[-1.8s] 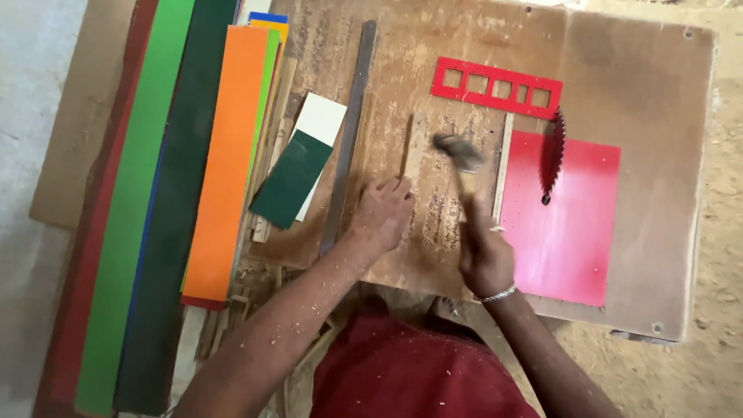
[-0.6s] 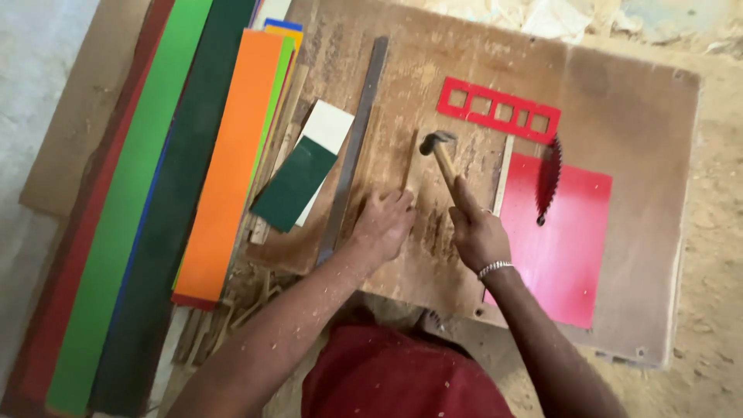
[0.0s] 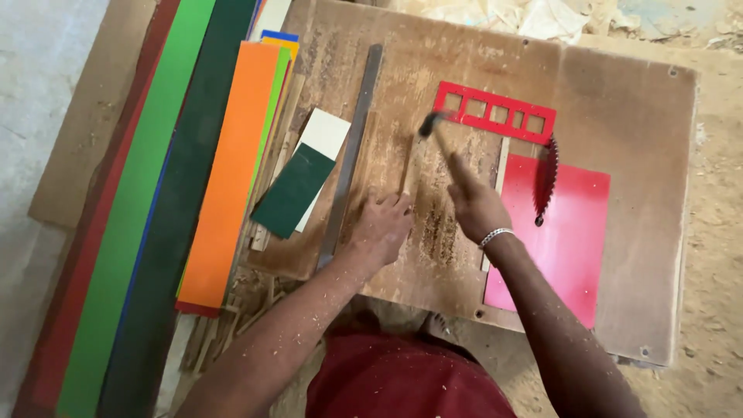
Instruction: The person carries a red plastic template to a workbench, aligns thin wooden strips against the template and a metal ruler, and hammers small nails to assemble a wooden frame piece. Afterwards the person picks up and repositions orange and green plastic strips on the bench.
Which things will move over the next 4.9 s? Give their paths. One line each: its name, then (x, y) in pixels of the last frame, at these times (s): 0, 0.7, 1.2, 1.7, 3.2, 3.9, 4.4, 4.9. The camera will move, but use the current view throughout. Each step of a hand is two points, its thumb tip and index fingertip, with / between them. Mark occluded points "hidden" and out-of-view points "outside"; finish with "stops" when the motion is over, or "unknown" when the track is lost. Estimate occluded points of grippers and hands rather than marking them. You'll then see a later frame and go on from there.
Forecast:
claw hammer with wooden handle: (450, 160) (445, 166) (474, 204) (445, 236) (435, 229) (435, 228) (448, 231) (431, 248)
left hand: (387, 242)/(400, 220) (390, 237)/(406, 218) (399, 249)/(402, 197) (404, 250)/(399, 233) (397, 250)/(406, 205) (391, 240)/(407, 203) (405, 256)/(408, 206) (404, 254)/(408, 212)
right hand: (456, 188)/(464, 149) (451, 203)/(453, 164) (465, 232)/(485, 195) (452, 269)/(457, 230) (434, 236)/(447, 215) (429, 233)/(438, 208) (445, 237)/(457, 210) (435, 255)/(450, 231)

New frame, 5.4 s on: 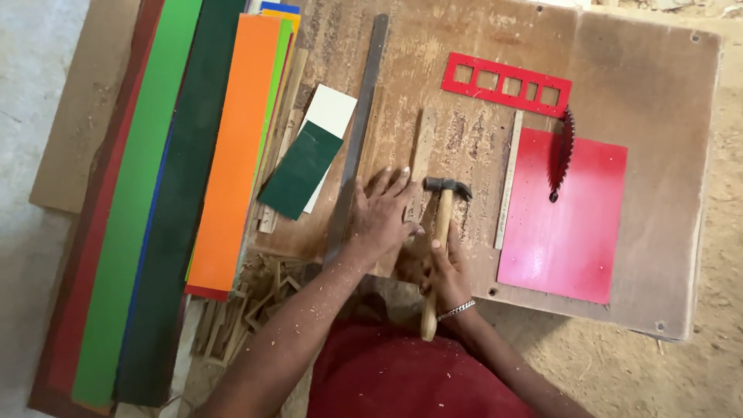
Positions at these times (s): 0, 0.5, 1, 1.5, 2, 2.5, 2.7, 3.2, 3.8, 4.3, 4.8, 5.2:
claw hammer with wooden handle: (440, 238) (479, 223) (499, 200) (472, 202) (450, 194) (539, 256) (607, 308) (630, 308) (648, 320) stops
red plastic template with square cutouts: (506, 85) (506, 85) (506, 85) (506, 85) (506, 85) (506, 85) (504, 86) (505, 86) (481, 211) (477, 201) (477, 174) (480, 169)
left hand: (423, 233)/(416, 184) (420, 232)/(414, 181) (412, 211)/(416, 179) (414, 225)/(414, 182) (415, 222)/(414, 180) (447, 187)/(448, 144) (486, 126)/(500, 74) (497, 115)/(529, 57) (455, 223)/(479, 203) (468, 224)/(478, 198) (466, 191)/(475, 186) (466, 187)/(478, 182)
right hand: (437, 246)/(449, 218) (465, 228)/(490, 207) (462, 218)/(496, 186) (464, 212)/(497, 179) (446, 221)/(458, 179) (528, 283)/(545, 270) (591, 330)/(614, 325) (641, 319)/(663, 313) (539, 270)/(544, 254) (509, 267)/(522, 237) stops

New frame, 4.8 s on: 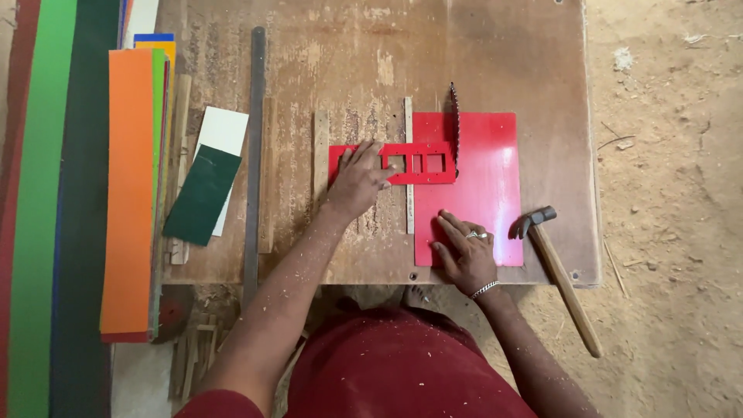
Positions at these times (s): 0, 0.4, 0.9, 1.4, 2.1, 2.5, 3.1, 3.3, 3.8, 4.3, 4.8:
claw hammer with wooden handle: (560, 274) (560, 274) (560, 274) (555, 251) (326, 176) (327, 137) (342, 151) (395, 215) (375, 234) (381, 230) (372, 235)
red plastic template with square cutouts: (391, 164) (393, 159) (395, 146) (287, 136) (252, 175) stops
left hand: (388, 183)/(396, 175) (387, 178)/(398, 171) (391, 168)/(401, 153) (310, 163)/(297, 137) (349, 224)/(344, 219) (346, 225)/(342, 220) (346, 225)/(343, 222) (347, 225)/(342, 219) (334, 231)/(335, 226) (327, 233)/(317, 210) (325, 234)/(316, 211)
right hand: (435, 246)/(440, 217) (439, 246)/(442, 220) (499, 253)/(505, 234) (555, 257)/(563, 253) (354, 170)/(318, 164) (345, 136)/(323, 121) (366, 157)/(352, 123) (409, 223)/(401, 190) (392, 241)/(377, 215) (385, 236)/(364, 210) (385, 247)/(372, 212)

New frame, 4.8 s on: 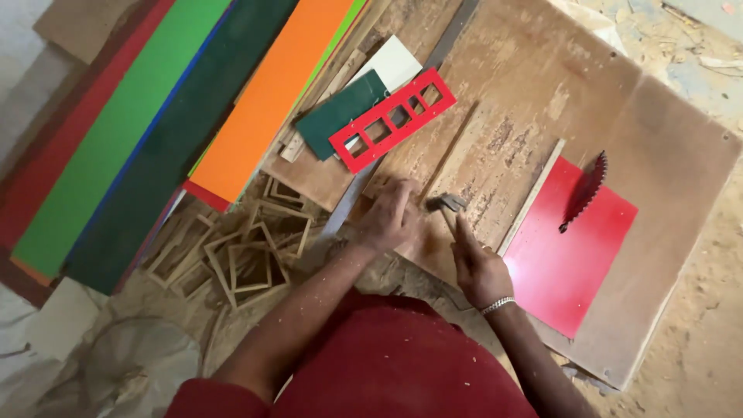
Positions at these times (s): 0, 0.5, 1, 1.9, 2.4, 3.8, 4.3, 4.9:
claw hammer with wooden handle: (461, 237) (501, 286) (496, 183) (400, 241) (409, 269) stops
red plastic template with square cutouts: (392, 121) (392, 121) (392, 121) (393, 120) (485, 232) (509, 167) (511, 170) (517, 162)
left hand: (410, 209)/(417, 186) (436, 215)/(422, 203) (418, 212)/(410, 168) (405, 147)/(399, 97) (471, 253)/(506, 231) (487, 181)/(512, 159) (491, 182)/(514, 163) (501, 172)/(525, 162)
right hand: (456, 253)/(464, 217) (492, 294)/(505, 272) (480, 199)/(496, 167) (397, 262)/(395, 226) (483, 311)/(492, 294) (499, 339)/(505, 327) (492, 339)/(499, 325) (488, 329)/(495, 316)

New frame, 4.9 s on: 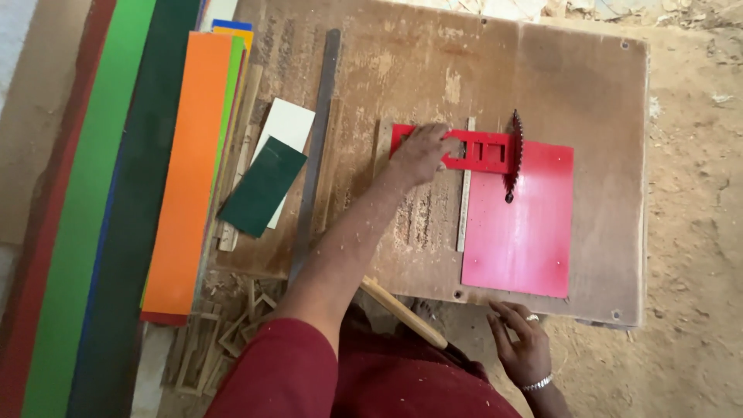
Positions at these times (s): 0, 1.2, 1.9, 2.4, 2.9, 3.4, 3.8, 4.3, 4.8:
claw hammer with wooden handle: (388, 301) (394, 35) (410, 105) (463, 195) (582, 284) stops
red plastic template with square cutouts: (452, 149) (301, 124) (301, 124) (301, 124) (315, 124) (439, 213) (445, 213) (443, 178) (444, 150)
left hand: (443, 164)/(459, 146) (400, 208)/(390, 176) (403, 204)/(394, 175) (383, 174)/(365, 144) (328, 147)/(309, 104) (427, 235)/(444, 211) (439, 233)/(447, 219) (433, 194)/(448, 186) (437, 169)/(447, 158)
right hand: (491, 318)/(492, 302) (441, 86)/(428, 29) (436, 142)/(428, 97) (467, 224)/(484, 192) (579, 310)/(598, 303) (575, 301)/(593, 291) (572, 297)/(590, 286) (569, 298)/(586, 283) (567, 299)/(585, 285)

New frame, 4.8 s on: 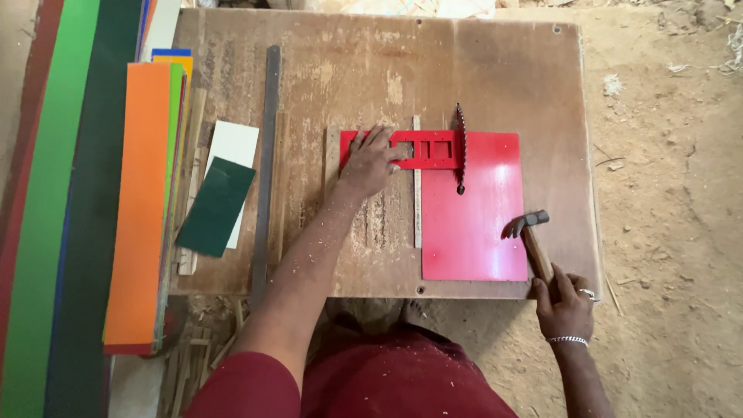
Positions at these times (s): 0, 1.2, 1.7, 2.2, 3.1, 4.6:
claw hammer with wooden handle: (541, 265) (549, 260) (461, 274) (450, 278) (456, 281) (358, 185)
red plastic template with square cutouts: (399, 150) (242, 171) stops
left hand: (396, 169)/(405, 157) (303, 213)/(289, 186) unknown
right hand: (537, 281)/(553, 266) (533, 284)/(552, 272) (459, 302)/(473, 287) (449, 305)/(462, 291) (451, 308)/(460, 286) (317, 147)/(328, 141)

